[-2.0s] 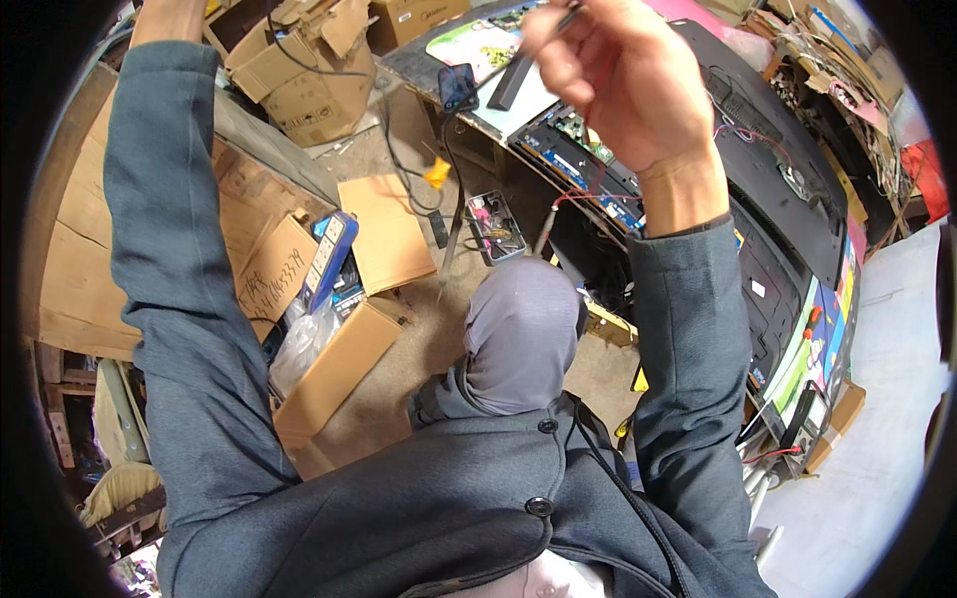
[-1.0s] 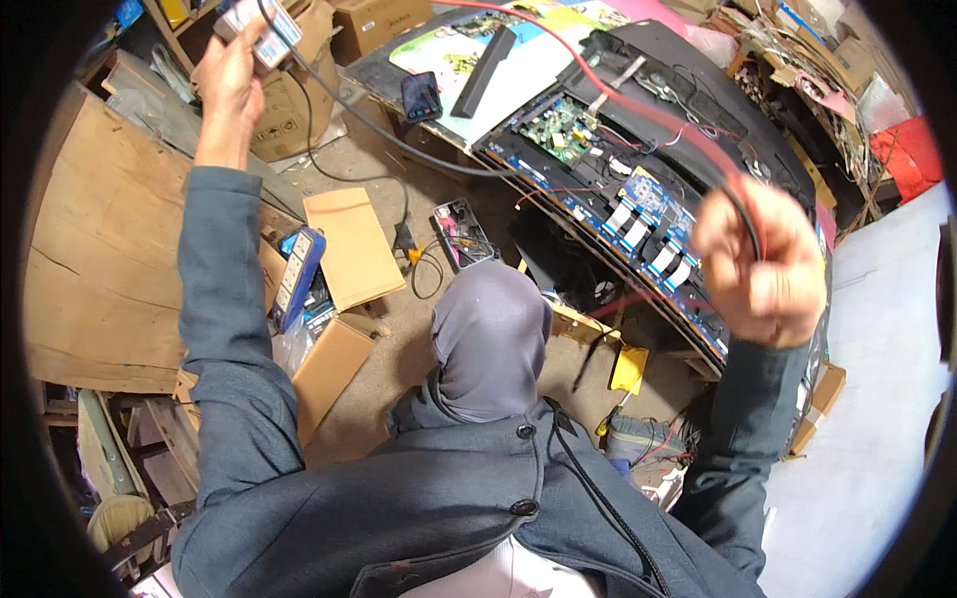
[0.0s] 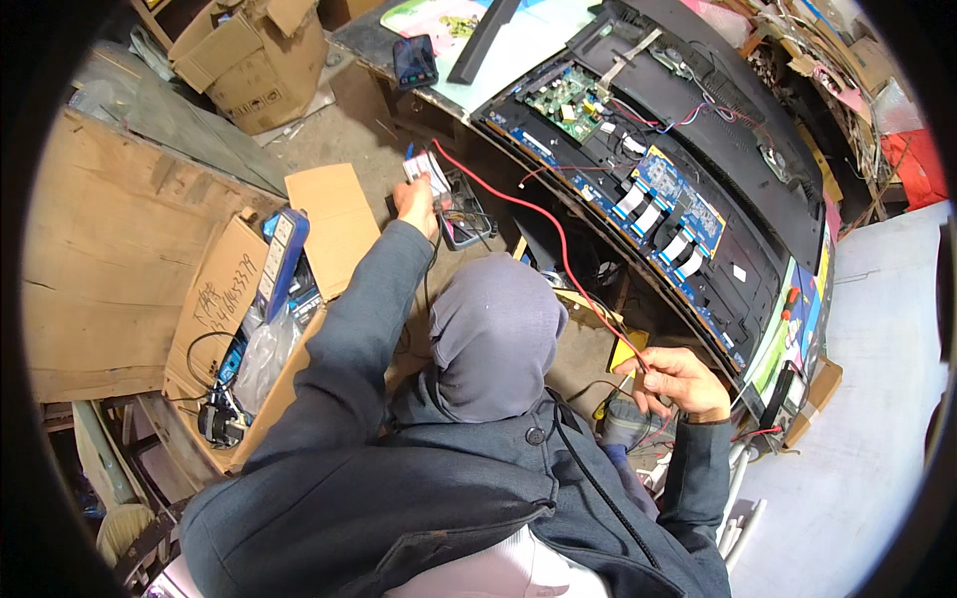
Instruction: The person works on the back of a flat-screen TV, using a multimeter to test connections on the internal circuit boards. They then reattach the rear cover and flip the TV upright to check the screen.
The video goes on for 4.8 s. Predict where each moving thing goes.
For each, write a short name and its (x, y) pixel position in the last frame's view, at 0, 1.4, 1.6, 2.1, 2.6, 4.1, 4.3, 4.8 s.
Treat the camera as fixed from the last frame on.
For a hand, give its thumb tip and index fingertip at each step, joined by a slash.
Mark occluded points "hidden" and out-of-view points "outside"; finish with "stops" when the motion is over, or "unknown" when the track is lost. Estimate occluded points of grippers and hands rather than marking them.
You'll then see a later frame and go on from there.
red test probe with lead: (646, 374) (596, 314) (594, 303) (618, 319) (633, 319) (596, 279) (593, 281) (603, 278)
black test probe with lead: (636, 381) (591, 323) (598, 320) (611, 326) (624, 336) (602, 277) stops
small white tester box: (428, 175) (451, 188) stops
left hand: (425, 173)/(429, 174) (502, 152)/(507, 150) (591, 264)/(598, 247) (558, 153)/(556, 163) (545, 179)/(533, 176) (406, 291)/(380, 292) (410, 278)/(402, 280) (428, 335)/(426, 328)
right hand: (642, 377)/(618, 369) (590, 316)/(578, 317) (591, 287)/(582, 293) (612, 328)/(617, 336) (627, 315)/(630, 327) (586, 290)/(587, 287) (583, 292)/(586, 290) (590, 290)/(593, 289)

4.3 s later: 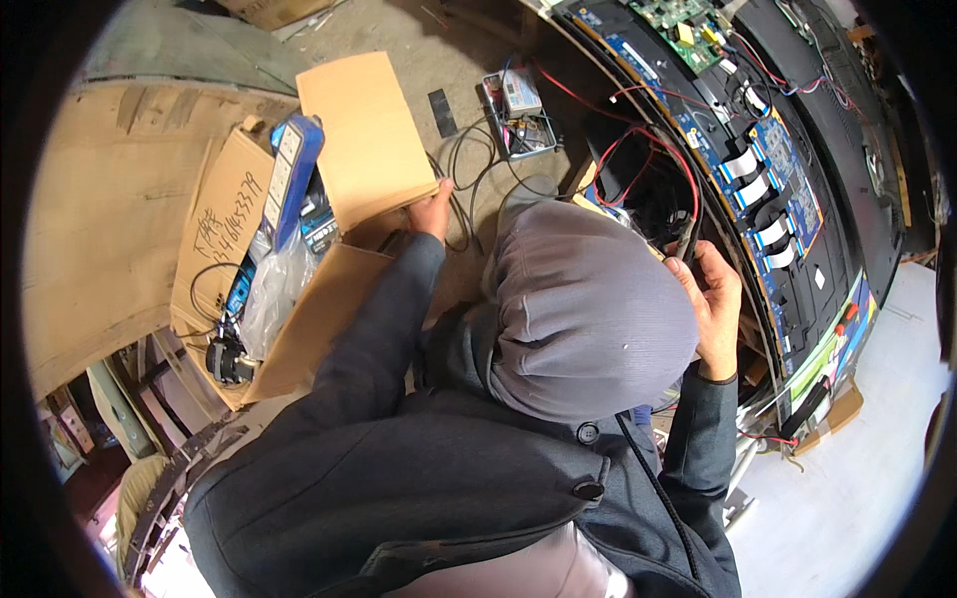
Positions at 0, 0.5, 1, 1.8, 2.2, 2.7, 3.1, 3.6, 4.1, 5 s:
red test probe with lead: (682, 250) (692, 248) (688, 256) (671, 259) (664, 259) (653, 254) (643, 250) (646, 255) (645, 255) hidden
black test probe with lead: (691, 251) (698, 252) (695, 259) (677, 267) (670, 266) (658, 261) hidden hidden hidden hidden
small white tester box: (520, 93) (520, 93) (520, 93) (525, 105) (525, 120) (517, 128) (518, 134) (477, 128) (488, 150) (494, 127)
left hand: (452, 187)/(443, 187) (468, 259)/(466, 250) (481, 152)/(479, 131) (504, 132)/(498, 132) (512, 152)/(522, 151) (501, 146)/(501, 150) (495, 142)/(493, 160) (471, 141)/(477, 156) (476, 151)/(468, 170) (494, 133)/(491, 156)
right hand: (668, 260)/(670, 256) (676, 260)/(678, 256) (671, 271)/(674, 268) (652, 285)/(663, 287) (645, 291)/(655, 292) (631, 292)/(649, 296) (628, 300)/(645, 299) (629, 306)/(639, 302) (629, 311)/(641, 305) (619, 315)/(631, 306)

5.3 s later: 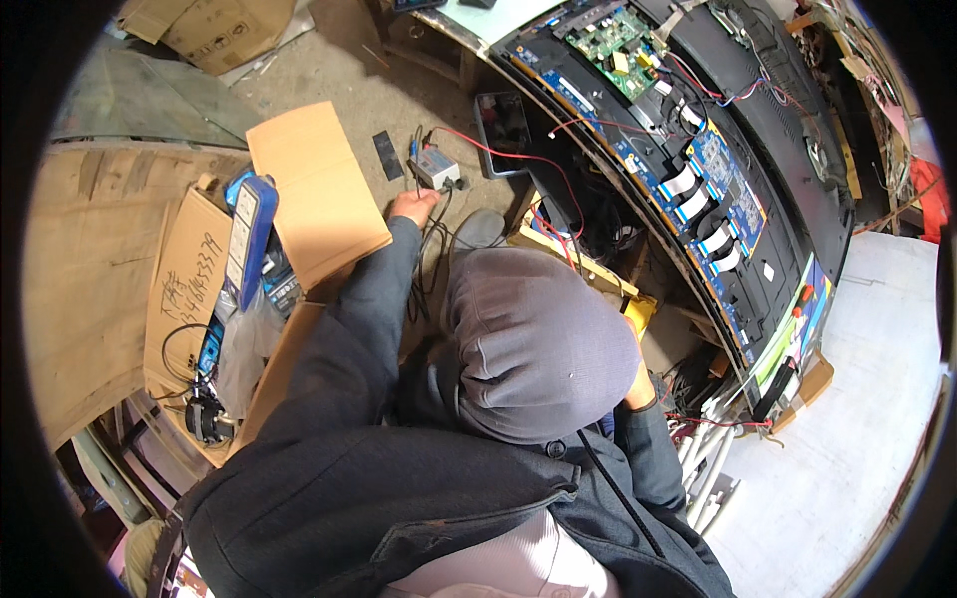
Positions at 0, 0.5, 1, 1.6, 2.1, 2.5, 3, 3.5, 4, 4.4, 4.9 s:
red test probe with lead: hidden (605, 276) (592, 296) (615, 282) (637, 269) (641, 268) (633, 266) (628, 269) (620, 266) (620, 265) (603, 269)
black test probe with lead: hidden hidden (597, 307) (628, 275) (657, 244) (654, 247) (647, 261) (641, 267) (630, 265) (630, 267) (615, 270)
black power plug with cord: hidden hidden (401, 236) (399, 186) (425, 241) (408, 231) (205, 248) (227, 243) (232, 247) stops
left hand: (437, 195)/(437, 192) (422, 190)/(418, 198) (415, 236)/(410, 233) (399, 234)/(396, 223) (376, 240)/(369, 251) (363, 233)/(349, 241) (208, 231)/(202, 220) (221, 240)/(221, 230) (228, 242)/(227, 231) stops
right hand: (577, 340)/(584, 322) (594, 329)/(601, 315) (585, 330)/(597, 319) (603, 322)/(615, 307) (641, 260)/(643, 254) (634, 271)/(644, 270) (634, 279)/(634, 268) (627, 284)/(638, 276) (616, 288)/(626, 278) (612, 286)/(625, 278) (597, 290)/(610, 279)

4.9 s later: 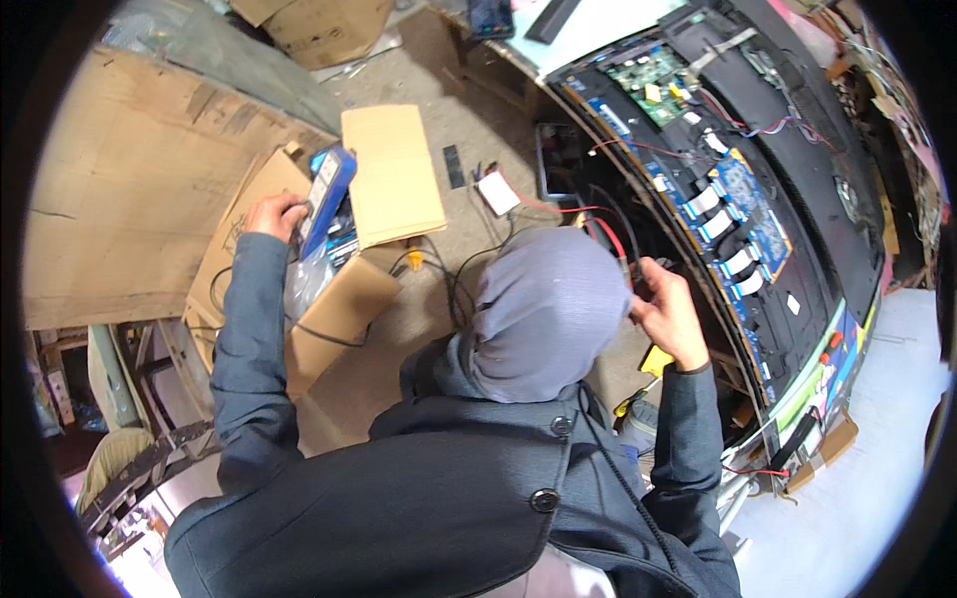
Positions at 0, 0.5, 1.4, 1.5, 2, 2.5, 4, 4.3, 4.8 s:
red test probe with lead: (628, 278) (638, 297) (720, 248) (710, 242) (684, 235) (690, 230) (672, 234) (671, 236) (657, 244)
black test probe with lead: (639, 280) (652, 307) (708, 250) (699, 240) (677, 232) (684, 227) (672, 247) (670, 247) (687, 240)
thin red wire with white connector: (625, 144) (625, 144) (636, 147) (639, 150) (654, 150) (657, 152) (660, 170) stops
left hand: (301, 210)/(300, 202) (493, 191)/(496, 164) (600, 167)/(607, 171) (602, 167)/(609, 170) (614, 171)/(619, 170) (622, 175)/(631, 167) (616, 186)/(624, 177) (609, 189)/(616, 181) (607, 189)/(616, 180)
right hand: (620, 297)/(634, 289) (655, 316)/(657, 302) (670, 281)/(689, 261) (669, 271)/(685, 254) (672, 251)/(692, 232) (675, 256)/(696, 242) (658, 246)/(673, 233) (658, 248)/(672, 235) (670, 252)/(677, 235)

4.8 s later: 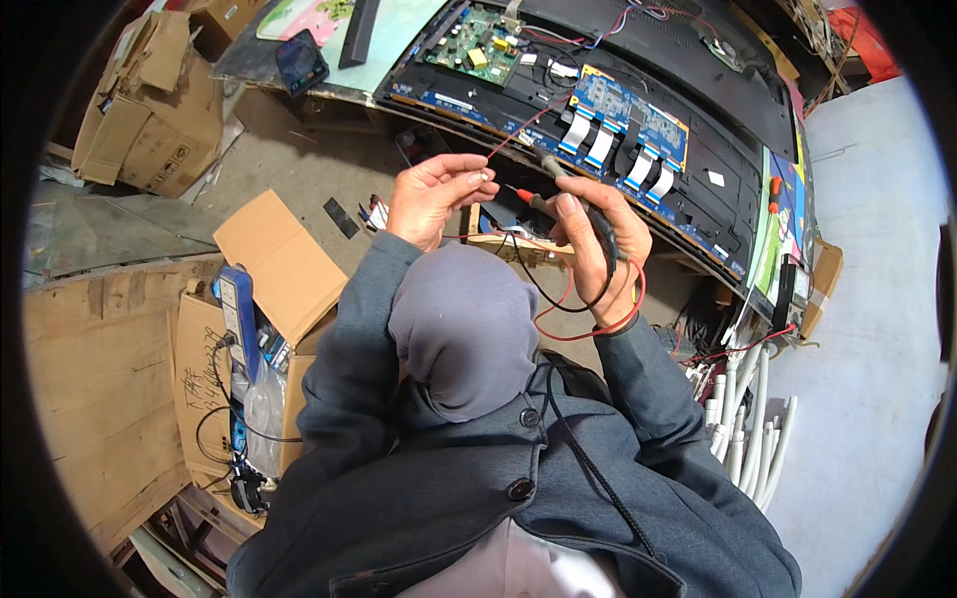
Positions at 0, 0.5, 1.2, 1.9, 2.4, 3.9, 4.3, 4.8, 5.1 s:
red test probe with lead: (543, 205) (526, 205) (522, 204) (515, 205) (522, 203) (508, 214) (505, 220) (505, 220) (503, 208)
black test probe with lead: (571, 185) (558, 192) (553, 193) (529, 198) (533, 191) (548, 182) (524, 188) stops
left hand: (476, 174)/(481, 159) (472, 177)/(480, 162) (476, 179)/(483, 166) (478, 173)/(487, 172) (488, 174)/(490, 162) (500, 185)/(482, 155) stops
right hand: (560, 206)/(559, 186) (544, 206)/(545, 183) (538, 208)/(539, 185) (521, 222)/(517, 201) (510, 216)/(517, 195) (536, 199)/(541, 173) (515, 196)/(520, 175) (511, 195)/(516, 174) (516, 197)/(511, 174)

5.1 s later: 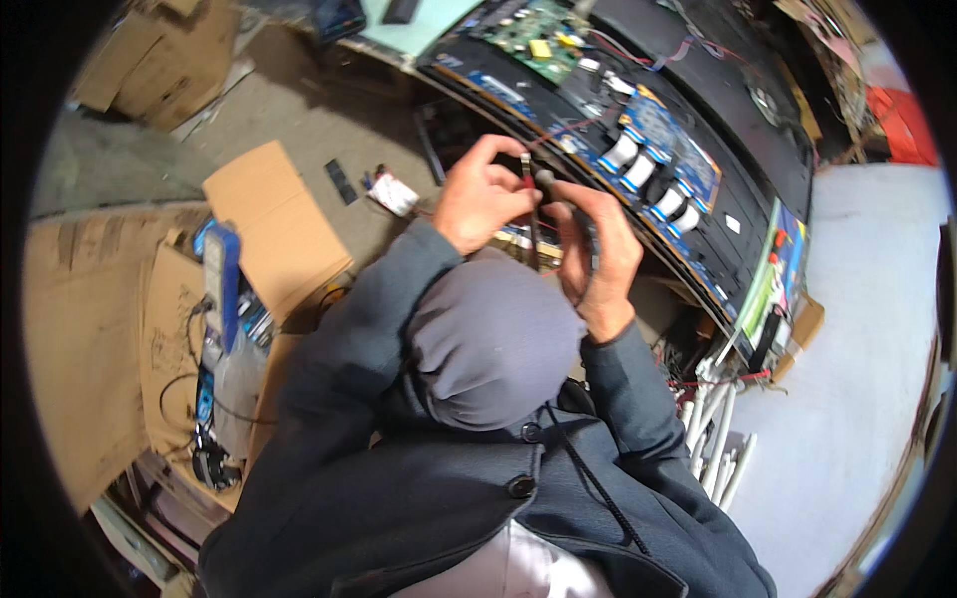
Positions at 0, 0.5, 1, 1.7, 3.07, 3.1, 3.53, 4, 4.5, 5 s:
red test probe with lead: (532, 212) (533, 212) (528, 231) (526, 234) (529, 231) (528, 231) (529, 232) (526, 234) (519, 242) (502, 235)
black test probe with lead: (568, 202) (568, 205) (559, 209) (560, 209) (561, 206) (561, 206) (560, 207) (558, 209) (554, 214) (549, 221)
left hand: (536, 195)/(522, 155) (536, 198)/(525, 158) (528, 195)/(516, 158) (526, 195)/(514, 159) (531, 197)/(518, 161) (532, 197)/(519, 161) (532, 198)/(520, 162) (527, 197)/(515, 162) (519, 195)/(506, 160) (508, 197)/(497, 156)
right hand: (558, 209)/(562, 186) (558, 212)/(562, 190) (546, 215)/(553, 192) (544, 217)/(558, 191) (550, 214)/(561, 191) (549, 214)/(559, 191) (548, 214)/(559, 191) (548, 217)/(553, 194) (539, 221)/(553, 195) (537, 226)/(552, 198)

